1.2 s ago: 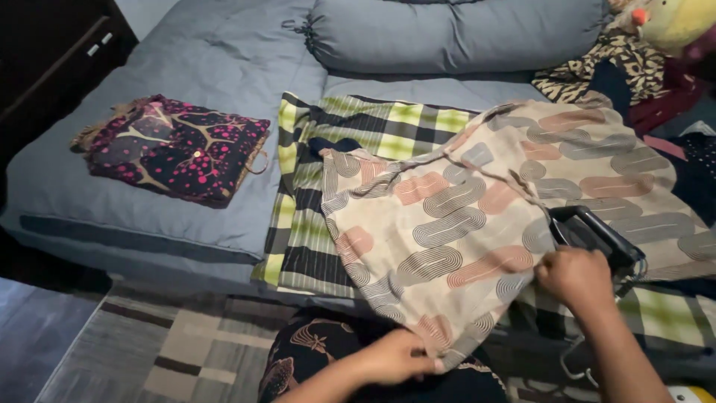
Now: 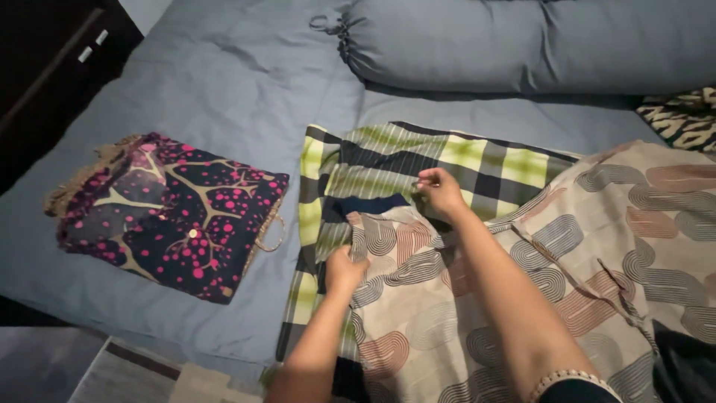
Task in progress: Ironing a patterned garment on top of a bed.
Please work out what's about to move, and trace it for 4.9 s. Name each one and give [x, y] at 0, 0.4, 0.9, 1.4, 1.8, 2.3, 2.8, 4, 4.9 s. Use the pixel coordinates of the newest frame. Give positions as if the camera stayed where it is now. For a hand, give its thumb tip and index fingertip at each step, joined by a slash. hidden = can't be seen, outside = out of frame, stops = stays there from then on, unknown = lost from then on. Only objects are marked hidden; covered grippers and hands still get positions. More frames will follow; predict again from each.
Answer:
black clothes iron: [685, 364] [685, 364] outside [434, 254] [409, 234] [414, 224] [447, 246] [385, 213] [403, 194]
beige garment with pink and grey pattern: [548, 285] [553, 303] [562, 304] [554, 288] [553, 291] [534, 276] [539, 294] [534, 281] [530, 280]
left hand: [370, 258]/[362, 253] [368, 218]/[360, 221] [359, 212]/[353, 215] [355, 211]/[350, 210] [355, 208]/[349, 212] [367, 269]/[359, 277] [362, 272]/[357, 278] stops
right hand: [417, 188]/[420, 179] [667, 314]/[695, 301] outside [415, 243]/[439, 230] [394, 218]/[419, 209] [401, 212]/[428, 201] [429, 242]/[450, 224] [369, 211]/[392, 199] [386, 180]/[409, 171]

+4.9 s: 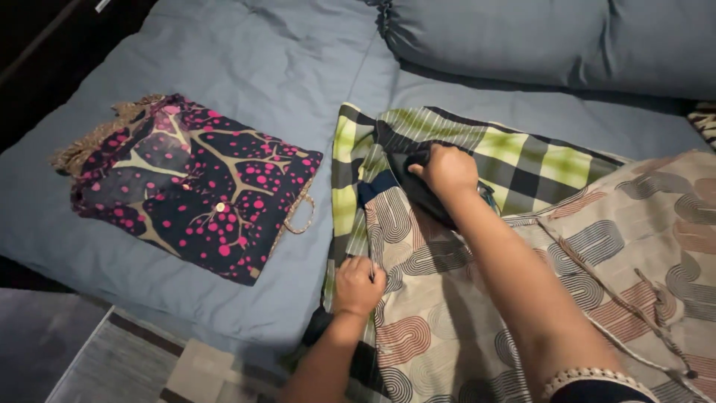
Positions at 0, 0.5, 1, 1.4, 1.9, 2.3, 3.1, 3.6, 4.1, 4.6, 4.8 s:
black clothes iron: [434, 188] [455, 238] [437, 242] [392, 224] [425, 243] [408, 233] [422, 257] [412, 263] [399, 209] [420, 198] [425, 196]
left hand: [376, 266]/[370, 270] [396, 284]/[380, 292] [391, 304]/[376, 311] [389, 306]/[376, 309] [389, 307]/[377, 301] [387, 309]/[377, 304] [384, 308]/[373, 309] stops
right hand: [411, 171]/[437, 163] [433, 237]/[453, 215] [416, 242]/[432, 221] [366, 219]/[391, 205] [396, 239]/[418, 222] [379, 225]/[403, 214] [395, 256]/[417, 234] [385, 269]/[405, 246] [373, 205]/[399, 193] [391, 179]/[418, 170] [400, 174]/[426, 167]

